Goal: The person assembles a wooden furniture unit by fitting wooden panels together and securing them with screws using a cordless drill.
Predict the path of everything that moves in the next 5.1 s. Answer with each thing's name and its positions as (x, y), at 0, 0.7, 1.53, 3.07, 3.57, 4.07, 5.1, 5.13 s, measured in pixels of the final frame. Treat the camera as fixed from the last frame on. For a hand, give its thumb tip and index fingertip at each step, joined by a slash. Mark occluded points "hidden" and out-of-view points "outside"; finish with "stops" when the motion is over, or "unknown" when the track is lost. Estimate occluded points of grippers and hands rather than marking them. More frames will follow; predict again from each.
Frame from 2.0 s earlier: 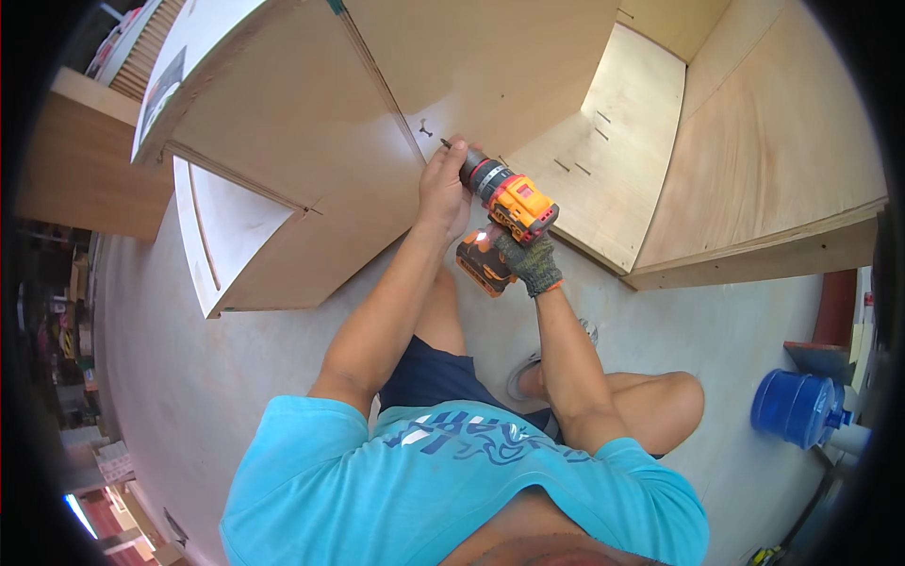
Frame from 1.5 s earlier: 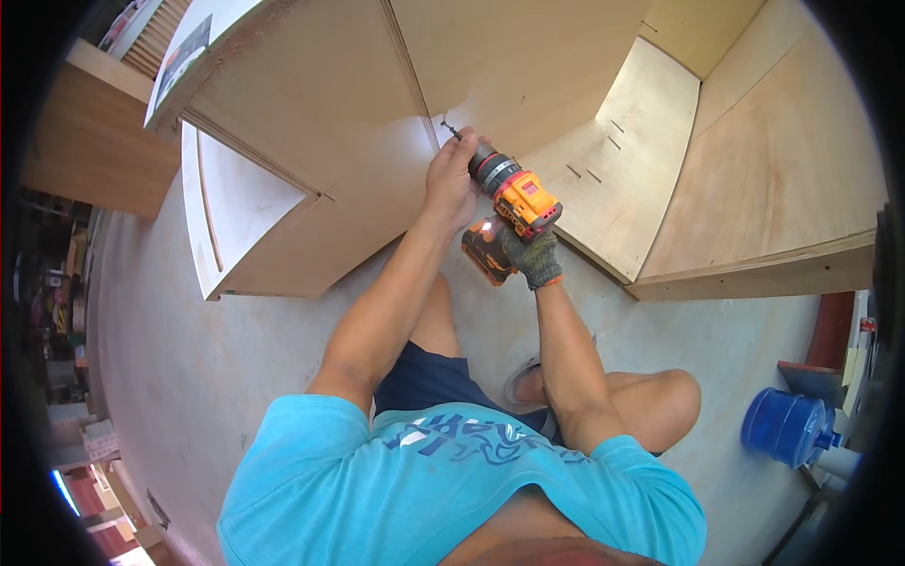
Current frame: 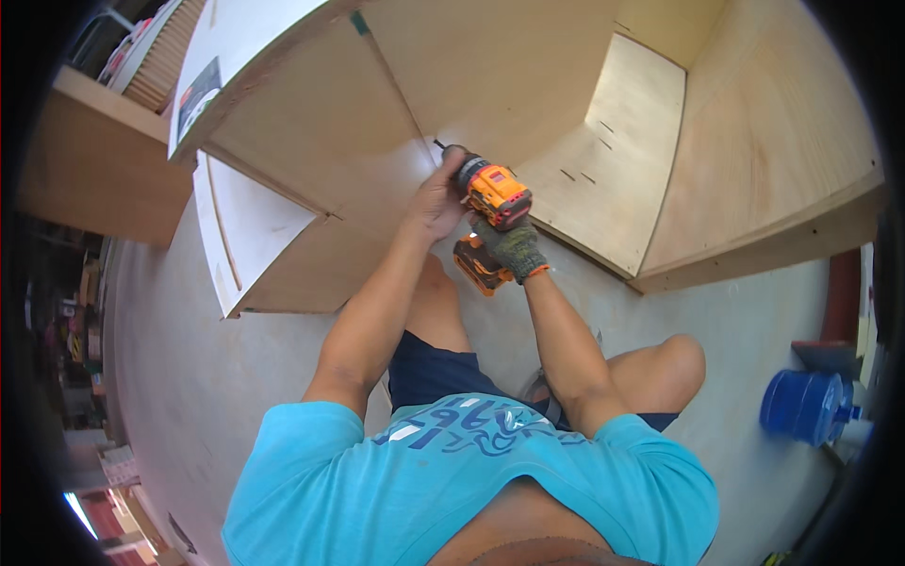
orange cordless drill: (492, 202) (628, 242) (533, 224) (530, 217) (542, 215) (635, 140) (608, 171) (606, 169)
black screw: hidden (503, 167) (505, 172) hidden hidden (219, 176) (535, 97) (533, 87)
left hand: (453, 151)/(470, 159) (501, 167)/(507, 179) (527, 185)/(531, 195) unknown
right hand: (469, 216)/(474, 201) (598, 250)/(606, 237) (519, 225)/(517, 226) (515, 218)/(513, 220) (526, 218)/(523, 217) (615, 146)/(627, 146) (588, 175)/(597, 164) (582, 172)/(590, 161)

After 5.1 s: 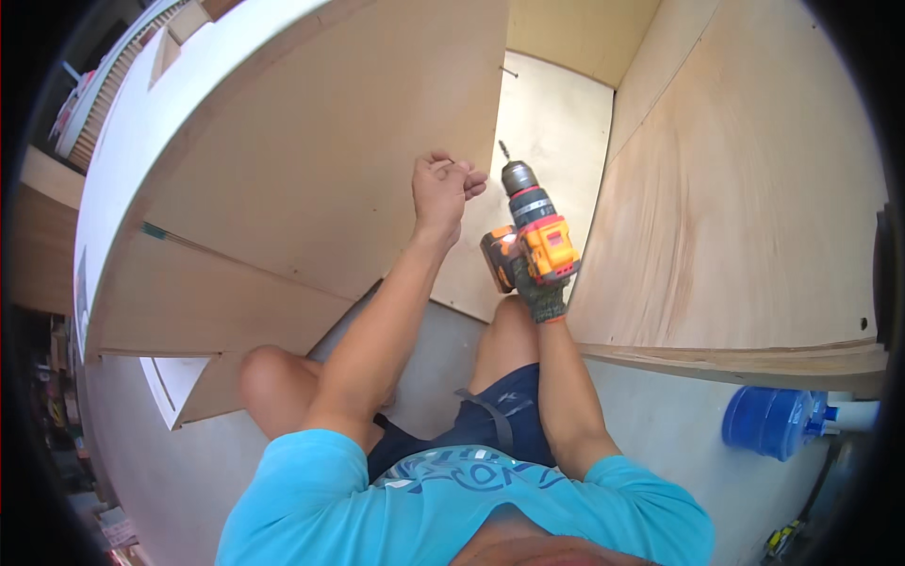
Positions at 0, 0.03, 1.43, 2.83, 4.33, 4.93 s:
orange cordless drill: (540, 241) (537, 242) (510, 271) (511, 277) (572, 264) (565, 262)
black screw: (450, 160) (444, 150) (439, 176) (439, 180) (377, 255) (377, 255)
black screw: (520, 230) (520, 230) (520, 230) (520, 230) (502, 214) (501, 205)
left hand: (467, 165)/(468, 166) (461, 154)/(462, 154) (446, 181)/(448, 187) (441, 181)/(451, 188) (509, 209)/(506, 212) (503, 182)/(509, 183)
right hand: (515, 249)/(526, 234) (507, 248)/(517, 233) (485, 290)/(489, 274) (487, 298)/(485, 276) (543, 273)/(543, 259) (537, 278)/(535, 262)

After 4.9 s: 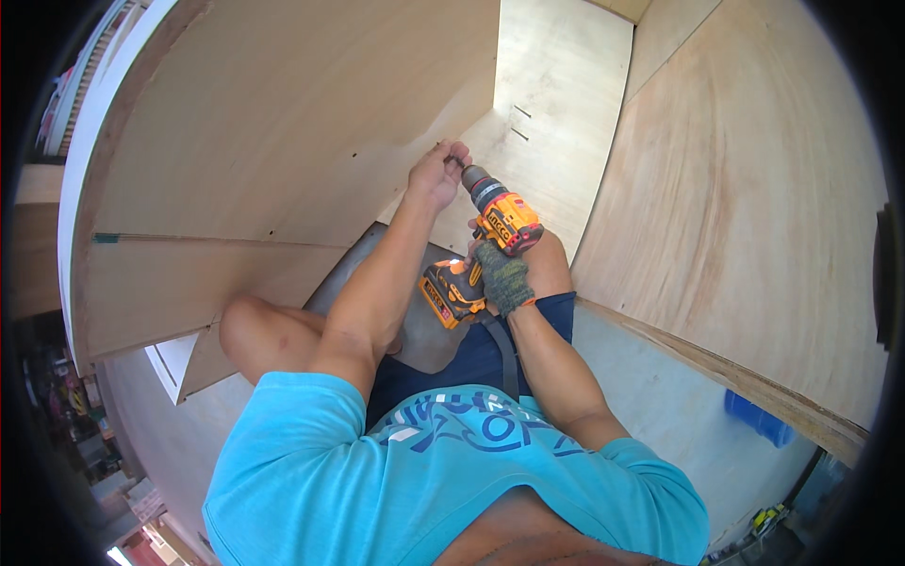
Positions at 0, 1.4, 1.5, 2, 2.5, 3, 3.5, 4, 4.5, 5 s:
orange cordless drill: (502, 226) (518, 218) (520, 221) (516, 216) (517, 219) (513, 216) (507, 210) (528, 263) (514, 235) (515, 234)
black screw: (454, 160) (470, 123) (472, 120) (464, 123) (469, 123) (469, 126) (461, 142) (447, 124) stops
black screw: (519, 134) (519, 134) (519, 134) (519, 134) (519, 134) (519, 134) (508, 163) (498, 190) (479, 160) (483, 165)
left hand: (443, 140)/(450, 140) (485, 121)/(491, 124) (484, 118)/(491, 121) (475, 121)/(483, 124) (476, 118)/(490, 125) (474, 121)/(486, 130) (461, 182)/(470, 178) (490, 190)/(493, 187) (485, 161)/(487, 161) (487, 166)/(490, 169)
right hand: (469, 244)/(470, 225) (492, 225)/(488, 210) (491, 226)/(488, 209) (487, 226)/(486, 210) (485, 226)/(486, 217) (481, 224)/(482, 217) (475, 220)/(478, 207) (506, 252)/(507, 248) (487, 241)/(486, 230) (486, 239)/(485, 229)

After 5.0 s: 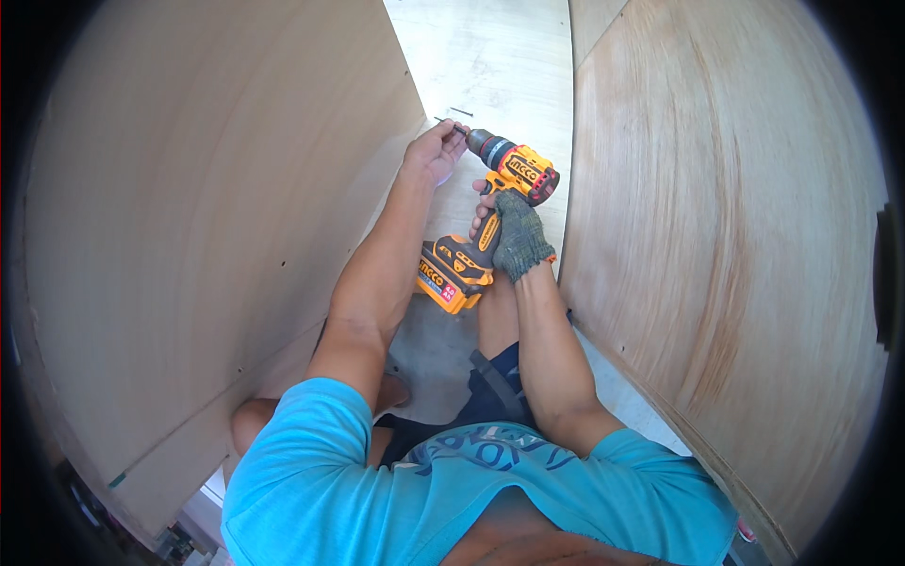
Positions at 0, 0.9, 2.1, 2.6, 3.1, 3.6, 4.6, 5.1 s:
orange cordless drill: (513, 181) (510, 177) (510, 175) (509, 174) (500, 171) (510, 178) (473, 162) (480, 163)
black screw: (443, 122) (435, 126) (441, 129) (455, 163) (467, 172) hidden hidden hidden
black screw: (461, 110) (461, 110) (461, 110) (461, 110) (461, 110) (431, 113) (389, 130) (395, 141)
left hand: (448, 120)/(453, 122) (443, 106)/(447, 106) (441, 99)/(450, 103) (437, 145)/(442, 144) (443, 165)/(446, 163) (419, 121)/(416, 114) (397, 124)/(402, 128) (393, 135)/(401, 134)
right hand: (485, 198)/(478, 187) (486, 187)/(480, 183) (482, 187)/(480, 183) (479, 185)/(478, 182) (474, 180)/(472, 179) (472, 180)/(472, 182) (453, 188)/(447, 182) (456, 188)/(448, 187)

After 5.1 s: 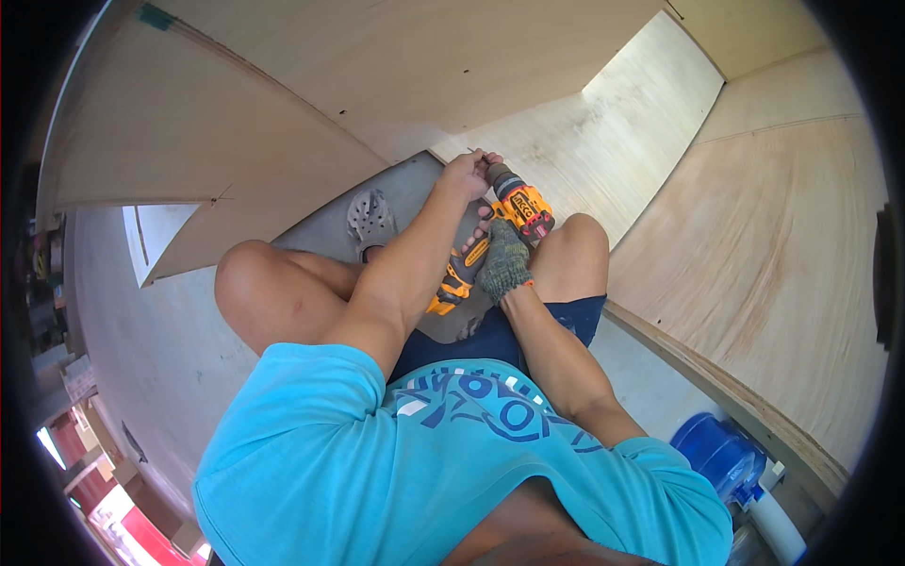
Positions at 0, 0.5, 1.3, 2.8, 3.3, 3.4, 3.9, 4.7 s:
orange cordless drill: (516, 215) (512, 215) (501, 214) (465, 222) (437, 233) (450, 231) (447, 240) (444, 241)
black screw: (472, 151) (470, 148) (466, 144) (408, 166) (398, 172) (404, 171) stops
left hand: (475, 146)/(482, 150) (475, 144)/(479, 150) (473, 146)/(474, 151) (411, 167)/(410, 172) (406, 165)/(413, 171) (411, 166)/(417, 172) stops
right hand: (485, 219)/(481, 213) (477, 220)/(477, 213) (472, 219)/(472, 212) (446, 241)/(443, 230) (424, 257)/(433, 247) (427, 255)/(430, 248) (419, 247)/(416, 239) (417, 248)/(414, 240)

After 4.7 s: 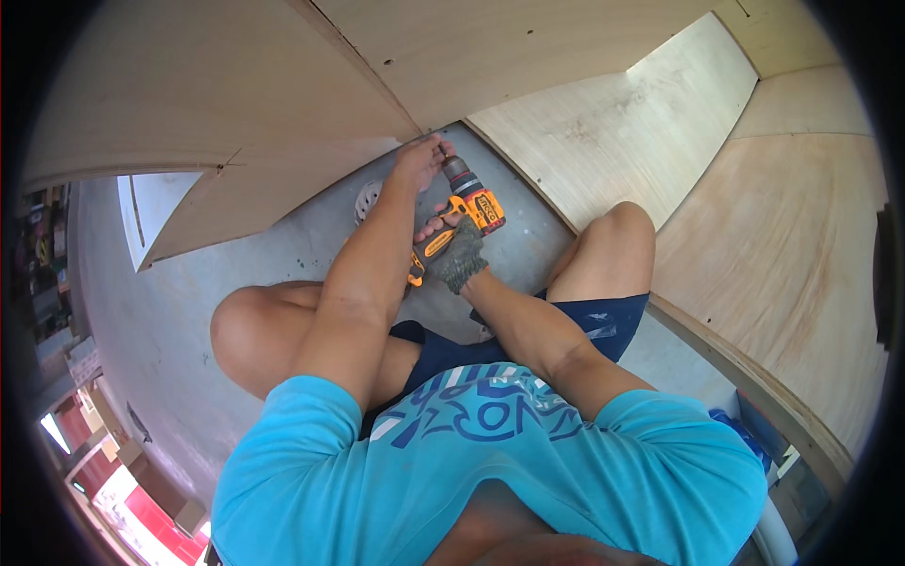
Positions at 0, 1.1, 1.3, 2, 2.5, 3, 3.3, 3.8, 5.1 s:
orange cordless drill: (474, 209) (465, 203) (463, 194) (480, 201) (671, 150) (750, 105) (747, 106) (751, 106) (794, 109)
left hand: (437, 136)/(440, 136) (408, 160)/(406, 164) (402, 161)/(400, 166) (470, 9)/outside unknown
right hand: (445, 216)/(441, 208) (438, 206)/(436, 202) (432, 200)/(428, 194) (451, 195)/(449, 200) (645, 129)/(647, 117) (728, 95)/(721, 80) (722, 93)/(718, 78) (727, 97)/(722, 84) (771, 97)/(765, 90)

